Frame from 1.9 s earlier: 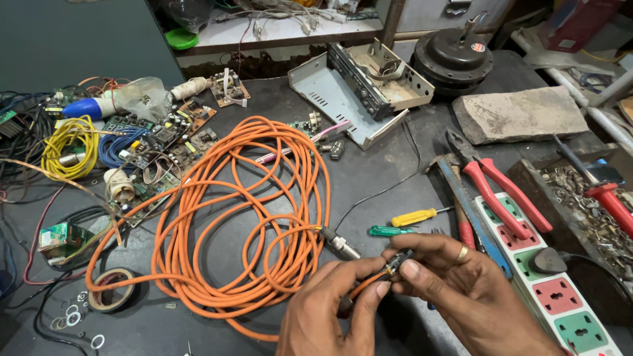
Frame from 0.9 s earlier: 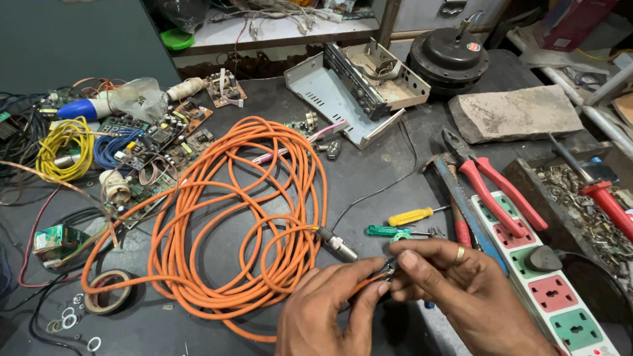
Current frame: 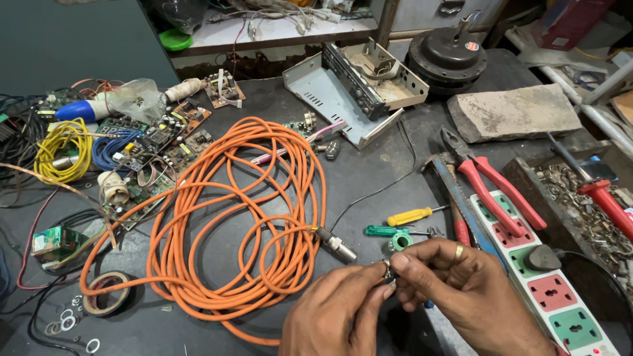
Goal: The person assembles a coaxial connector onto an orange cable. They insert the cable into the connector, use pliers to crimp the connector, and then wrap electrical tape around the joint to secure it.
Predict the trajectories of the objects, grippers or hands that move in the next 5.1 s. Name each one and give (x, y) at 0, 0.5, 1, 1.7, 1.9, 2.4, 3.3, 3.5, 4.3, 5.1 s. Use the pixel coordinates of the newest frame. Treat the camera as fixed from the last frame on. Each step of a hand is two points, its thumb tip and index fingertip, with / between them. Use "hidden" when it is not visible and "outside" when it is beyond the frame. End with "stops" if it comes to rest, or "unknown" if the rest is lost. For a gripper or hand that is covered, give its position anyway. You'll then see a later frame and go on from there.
silver connector barrel: hidden (392, 265) (392, 265) (392, 265) (392, 265) (392, 266) (398, 246) (395, 247) (416, 266) (401, 248)
silver connector with black boot: hidden (384, 288) (380, 288) (418, 245) (423, 241) (427, 229) stops
left hand: (382, 292)/(378, 272) (355, 281)/(351, 261) (345, 273)/(341, 249) (333, 268)/(327, 243) (324, 269)/(317, 242) (325, 270)/(316, 246) (330, 273)/(323, 251) (332, 274)/(326, 252) (368, 293)/(366, 266) (364, 288)/(360, 269)
right hand: (406, 264)/(400, 265) (414, 254)/(408, 255) (390, 302)/(382, 277) (415, 266)/(418, 243) (419, 258)/(424, 235) (394, 280)/(390, 252) (402, 264)/(396, 234) (408, 261)/(401, 243) (422, 239)/(406, 238) (425, 249)/(412, 243)

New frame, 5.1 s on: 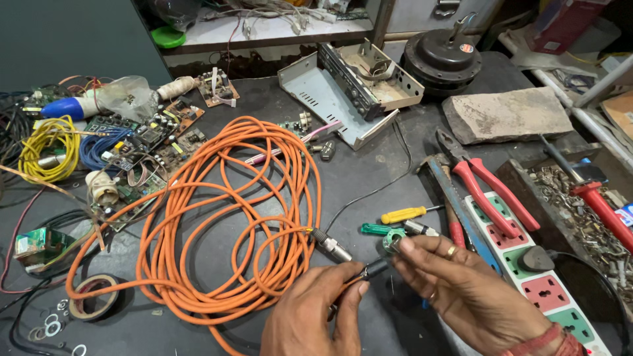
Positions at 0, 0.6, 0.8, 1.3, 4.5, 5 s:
coiled orange cable: (226, 224) (227, 220) (227, 220) (226, 219) (260, 202) (230, 216)
silver connector barrel: (398, 247) (401, 258) (398, 259) (392, 267) hidden (385, 291)
left hand: (360, 288)/(356, 269) (365, 288)/(363, 267) (366, 289)/(365, 269) (361, 295)/(360, 272) (361, 302)/(365, 280) (361, 305)/(361, 286)
right hand: (421, 248)/(407, 242) (419, 243)/(411, 245) (416, 243)/(409, 250) (408, 245)/(403, 258) (293, 154)/(248, 174) unknown

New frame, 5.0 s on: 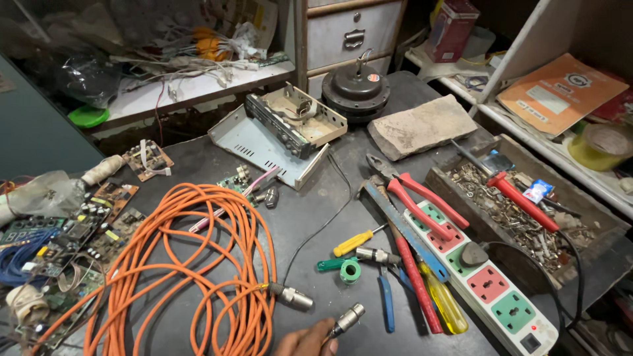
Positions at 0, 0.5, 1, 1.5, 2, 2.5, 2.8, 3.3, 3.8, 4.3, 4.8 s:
coiled orange cable: (178, 285) (187, 276) (167, 304) (158, 306) stops
silver connector barrel: (350, 317) (348, 309) (327, 306) (324, 314) (328, 309) (331, 309) (334, 304) (330, 306) stops
left hand: (330, 338)/(326, 319) (329, 333)/(324, 314) (306, 343)/(306, 313) (303, 343)/(301, 315) (310, 341)/(304, 322) (308, 334)/(299, 319) (309, 334)/(299, 318) (305, 328)/(300, 316) (303, 328)/(301, 317) (306, 330)/(301, 323) (307, 334)/(301, 320)

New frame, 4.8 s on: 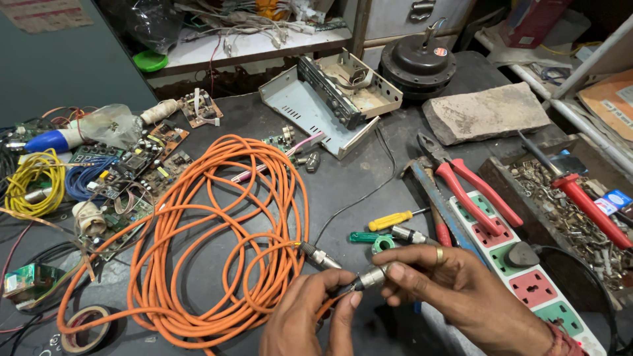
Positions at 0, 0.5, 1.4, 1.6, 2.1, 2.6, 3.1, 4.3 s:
silver connector barrel: (374, 277) (374, 277) (372, 277) (374, 277) (377, 282) (378, 287) (370, 279) (365, 302)
right hand: (399, 274)/(379, 261) (398, 273)/(380, 263) (397, 279)/(381, 260) (396, 280)/(382, 262) (399, 284)/(384, 264) (399, 295)/(389, 274) (398, 277)/(380, 266) (368, 320)/(369, 290)

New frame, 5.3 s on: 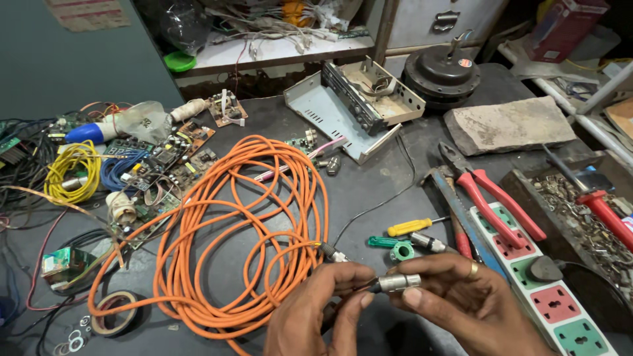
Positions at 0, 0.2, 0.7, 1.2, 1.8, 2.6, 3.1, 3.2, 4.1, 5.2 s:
silver connector barrel: (399, 283) (401, 283) (412, 286) (409, 295) (413, 291) (420, 298) (414, 302) (414, 302) (409, 295) (413, 296)
left hand: (360, 296)/(362, 276) (365, 297)/(366, 278) (382, 309)/(376, 284) (380, 316)/(376, 292) (384, 315)/(379, 292) (387, 323)/(383, 298) (381, 324)/(382, 304) (381, 324)/(382, 303) (381, 312)/(377, 293) (382, 318)/(379, 295)
right hand: (418, 295)/(408, 271) (421, 293)/(410, 270) (433, 298)/(416, 275) (432, 307)/(416, 279) (435, 305)/(418, 277) (439, 308)/(424, 286) (436, 313)/(424, 292) (435, 314)/(422, 292) (429, 307)/(414, 285) (429, 310)/(415, 284)

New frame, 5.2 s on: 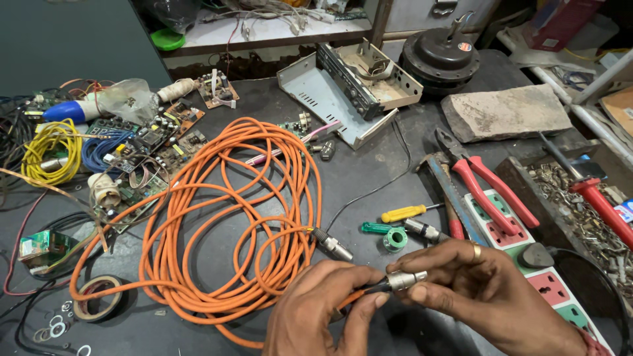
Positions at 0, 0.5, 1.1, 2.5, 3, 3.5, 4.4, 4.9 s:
silver connector barrel: (405, 280) (405, 283) (394, 287) (383, 279) (387, 275) (402, 262) (404, 259) (401, 264)
connector end cap with black boot: hidden hidden hidden hidden (333, 305) (339, 296) (355, 274) (368, 277)
left hand: (375, 301)/(372, 278) (369, 302)/(372, 278) (372, 304)/(366, 269) (363, 298)/(360, 266) (371, 301)/(363, 250) (359, 309)/(347, 289) (350, 290)/(344, 267) (361, 294)/(359, 269)
right hand: (422, 293)/(408, 268) (419, 299)/(406, 278) (410, 301)/(395, 281) (399, 297)/(390, 264) (399, 292)/(391, 265) (412, 276)/(401, 255) (416, 270)/(405, 249) (413, 275)/(402, 253)

